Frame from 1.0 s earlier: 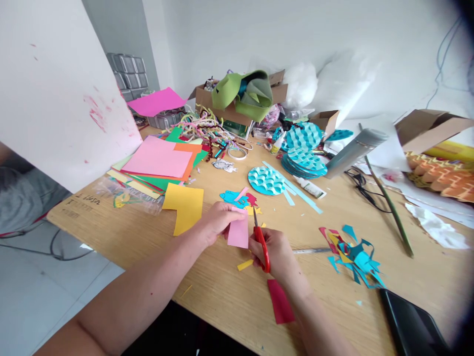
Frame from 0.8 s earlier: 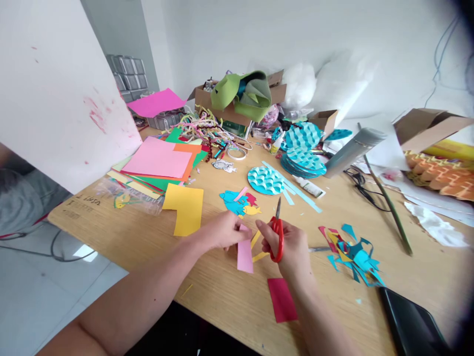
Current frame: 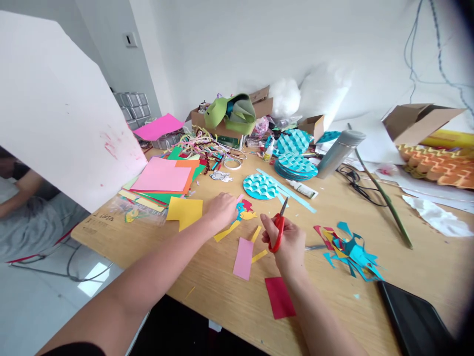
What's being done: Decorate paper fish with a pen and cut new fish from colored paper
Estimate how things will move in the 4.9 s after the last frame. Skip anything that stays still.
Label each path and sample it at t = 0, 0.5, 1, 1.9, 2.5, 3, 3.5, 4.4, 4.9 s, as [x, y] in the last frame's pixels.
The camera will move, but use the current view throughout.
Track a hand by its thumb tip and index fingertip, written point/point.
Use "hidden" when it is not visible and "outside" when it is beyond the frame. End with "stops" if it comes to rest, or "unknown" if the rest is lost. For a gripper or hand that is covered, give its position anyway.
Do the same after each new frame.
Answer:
red-handled scissors: [279, 225] [276, 227] [275, 228] [288, 224] [283, 224] [275, 232] [258, 237] [273, 226] [256, 235]
narrow pink paper strip: [239, 198] [242, 197] [242, 199] [267, 213] [261, 217] [257, 217] [247, 218] [247, 205] [235, 197]
left hand: [236, 207]/[234, 207] [236, 203]/[235, 204] [232, 207]/[234, 208] [258, 221]/[257, 224] [262, 226]/[256, 228] [256, 212]/[250, 228] [251, 218]/[246, 224] [253, 215]/[252, 217] [244, 202]/[241, 207]
right hand: [259, 214]/[266, 230] [257, 214]/[264, 228] [255, 214]/[264, 230] [268, 212]/[265, 216] [264, 214]/[263, 220] [263, 221]/[262, 222] [254, 233]/[247, 226] [251, 218]/[256, 225] [240, 224]/[244, 247]

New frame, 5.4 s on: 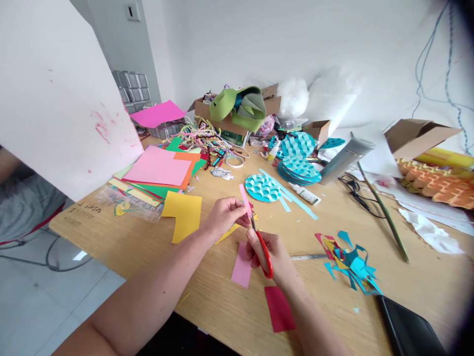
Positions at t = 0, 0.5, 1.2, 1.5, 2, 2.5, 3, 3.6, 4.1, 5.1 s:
narrow pink paper strip: [245, 201] [245, 201] [245, 202] [246, 202] [246, 203] [248, 205] [247, 205] [249, 207] stops
left hand: [254, 208]/[247, 212] [251, 211]/[247, 213] [251, 211]/[247, 213] [250, 211]/[247, 214] [249, 211]/[247, 213] [252, 214]/[248, 215] [250, 214]/[248, 216] [253, 216]/[250, 219] stops

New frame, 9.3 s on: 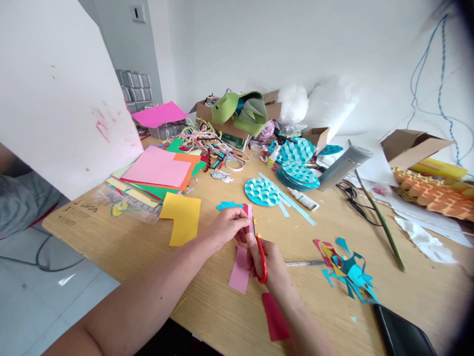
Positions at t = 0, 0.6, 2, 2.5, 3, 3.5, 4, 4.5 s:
red-handled scissors: [260, 249] [260, 249] [260, 249] [261, 248] [261, 248] [287, 240] [265, 238] [249, 230]
narrow pink paper strip: [250, 220] [251, 220] [252, 220] [253, 221] [253, 220] [254, 230] [234, 202] [233, 209]
left hand: [253, 222]/[249, 225] [253, 223]/[249, 226] [254, 225]/[249, 228] [255, 227]/[250, 230] [255, 226]/[250, 229] [257, 229]/[251, 230] [237, 203]/[233, 208] [234, 199]/[229, 204]
right hand: [241, 233]/[248, 261] [241, 233]/[247, 262] [243, 232]/[247, 262] [245, 231]/[247, 263] [246, 230]/[247, 263] [266, 229]/[265, 226] [260, 232]/[259, 240] [250, 229]/[250, 236]

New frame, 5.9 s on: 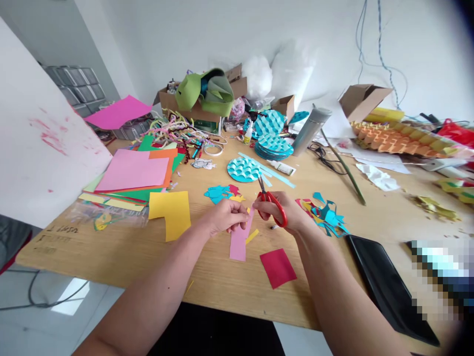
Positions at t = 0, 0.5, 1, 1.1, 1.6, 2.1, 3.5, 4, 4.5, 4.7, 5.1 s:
red-handled scissors: [270, 201] [279, 199] [274, 202] [278, 204] [306, 296] [282, 277] [281, 203] [291, 208] [303, 217] [295, 223] [292, 227]
narrow pink paper strip: [250, 220] [262, 215] [244, 212] [236, 203] [234, 198] [234, 198] [250, 222] [248, 219] [262, 209] [261, 210] [266, 214]
dark red paper square: [278, 268] [278, 268] [278, 268] [278, 268] [291, 281] [267, 289] stops
left hand: [252, 219]/[247, 222] [246, 217]/[243, 218] [248, 210]/[245, 211] [241, 202]/[238, 203] [238, 198]/[235, 199] [238, 197]/[234, 199] [256, 221]/[252, 221] [268, 213]/[255, 218] [280, 203]/[272, 209] [275, 201]/[267, 208] [282, 206]/[272, 211]
right hand: [254, 205]/[261, 213] [267, 203]/[272, 211] [255, 200]/[257, 206] [259, 203]/[256, 204] [304, 286]/[291, 284] [282, 266]/[274, 265] [259, 205]/[264, 207] [271, 202]/[272, 211] [288, 206]/[289, 229] [280, 211]/[285, 235] [276, 214]/[275, 238]

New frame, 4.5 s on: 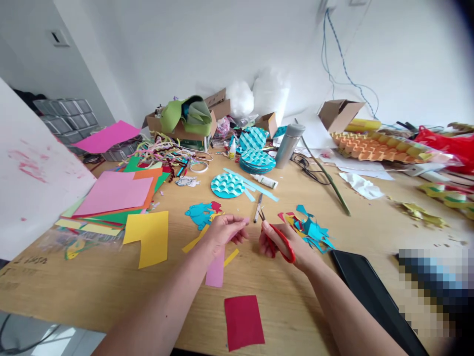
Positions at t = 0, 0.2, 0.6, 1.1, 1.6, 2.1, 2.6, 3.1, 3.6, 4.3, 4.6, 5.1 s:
red-handled scissors: [274, 234] [269, 242] [265, 246] [263, 248] stops
narrow pink paper strip: [237, 227] [236, 229] [241, 233] [238, 238] [237, 242] stops
right hand: [257, 224]/[264, 248] [252, 229]/[261, 255] [247, 233]/[252, 259] [243, 235]/[251, 260] [243, 235]/[249, 259] [245, 236]/[251, 259] [243, 237]/[251, 261] [243, 235]/[250, 260] stops

